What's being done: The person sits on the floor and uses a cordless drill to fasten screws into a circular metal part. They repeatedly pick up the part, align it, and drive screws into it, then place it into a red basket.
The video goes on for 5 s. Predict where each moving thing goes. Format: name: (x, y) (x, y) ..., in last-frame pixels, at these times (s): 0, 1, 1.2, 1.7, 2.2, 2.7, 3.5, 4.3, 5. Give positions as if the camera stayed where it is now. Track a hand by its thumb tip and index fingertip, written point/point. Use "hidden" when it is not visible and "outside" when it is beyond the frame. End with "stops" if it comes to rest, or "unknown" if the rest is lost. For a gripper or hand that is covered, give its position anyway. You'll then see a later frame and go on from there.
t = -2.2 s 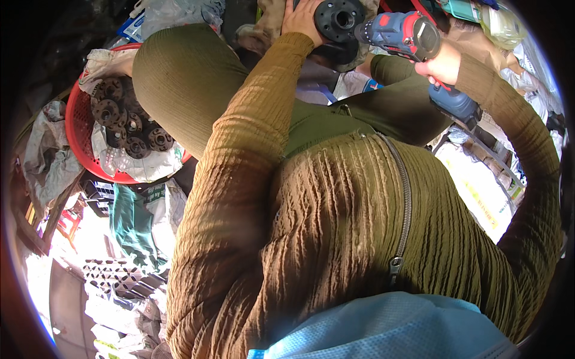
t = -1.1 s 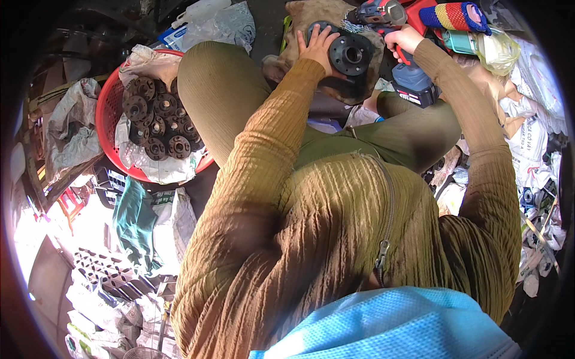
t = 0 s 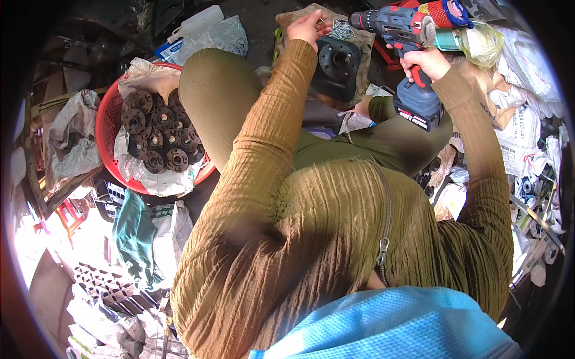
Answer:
blue and red cordless drill: (410, 47) (414, 56) (419, 67) (402, 77) (396, 68) (391, 72) (404, 73) (395, 113) (384, 149)
black plastic housing with attached flange: (335, 66) (335, 66) (335, 66) (332, 73) (319, 69) (316, 67) (321, 75) (451, 193) (459, 184)
left hand: (320, 13)/(322, 15) (319, 18)/(326, 21) (293, 34)/(288, 25) (327, 80)/(322, 40) (338, 72)/(330, 41) (338, 67)/(333, 44) (339, 73)/(335, 43) (420, 84)/(439, 30) outside
right hand: (406, 62)/(389, 46) (405, 71)/(406, 71) (419, 81)/(397, 64) (400, 94)/(388, 84) (398, 86)/(394, 78) (390, 90)/(391, 82) (420, 118)/(415, 117) (463, 81)/(443, 60) (442, 179)/(447, 182)

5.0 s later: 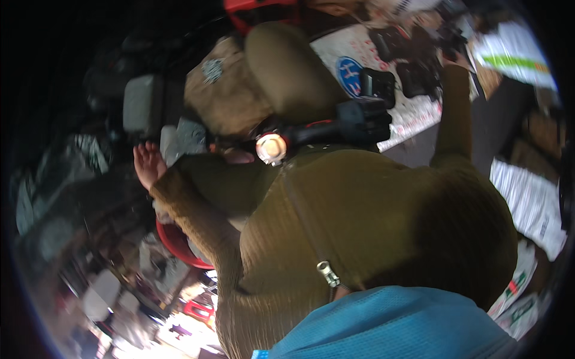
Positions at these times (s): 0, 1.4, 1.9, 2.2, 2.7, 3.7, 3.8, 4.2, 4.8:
black plastic housing: hidden hidden (184, 43) (182, 35) (198, 73) (235, 108) stops
left hand: (135, 156)/(137, 149) (172, 109)/(164, 106) (188, 120)/(172, 107) (183, 125)/(167, 109) (168, 123)/(154, 122) (222, 208)/(221, 212) (229, 207)/(229, 210) (236, 202)/(227, 202) (228, 211)/(220, 213)
right hand: (441, 52)/(450, 50) outside (200, 56)/(198, 49) (190, 44)/(190, 41) (213, 33)/(215, 35) (186, 150)/(172, 156) (196, 189)/(185, 195) (193, 223)/(190, 224) (212, 244)/(206, 236)

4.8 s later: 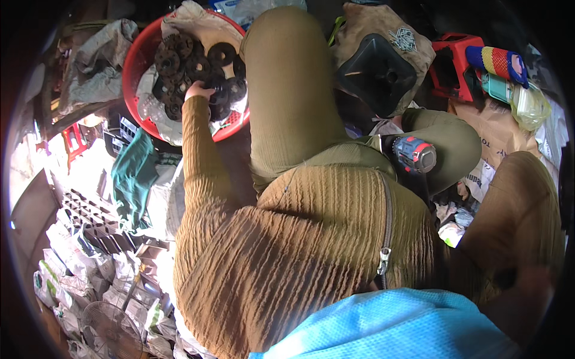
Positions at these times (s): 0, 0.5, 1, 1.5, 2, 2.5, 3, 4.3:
round metal flange with holes: (216, 92) (280, 68) (418, 51) (372, 86) (377, 77) (427, 63) (373, 78) (374, 86)
left hand: (213, 91)/(203, 83) outside (415, 28)/(419, 13) (373, 75)/(373, 68) (359, 67)/(377, 48) (367, 79)/(380, 57) (368, 61)/(367, 59) (372, 68)/(368, 66)
right hand: (423, 256)/(409, 230) (498, 195)/(484, 167) (438, 71)/(430, 57) (393, 94)/(387, 89) (406, 80)/(400, 74) (453, 78)/(450, 72) (398, 81)/(394, 77) (398, 88)/(394, 83)

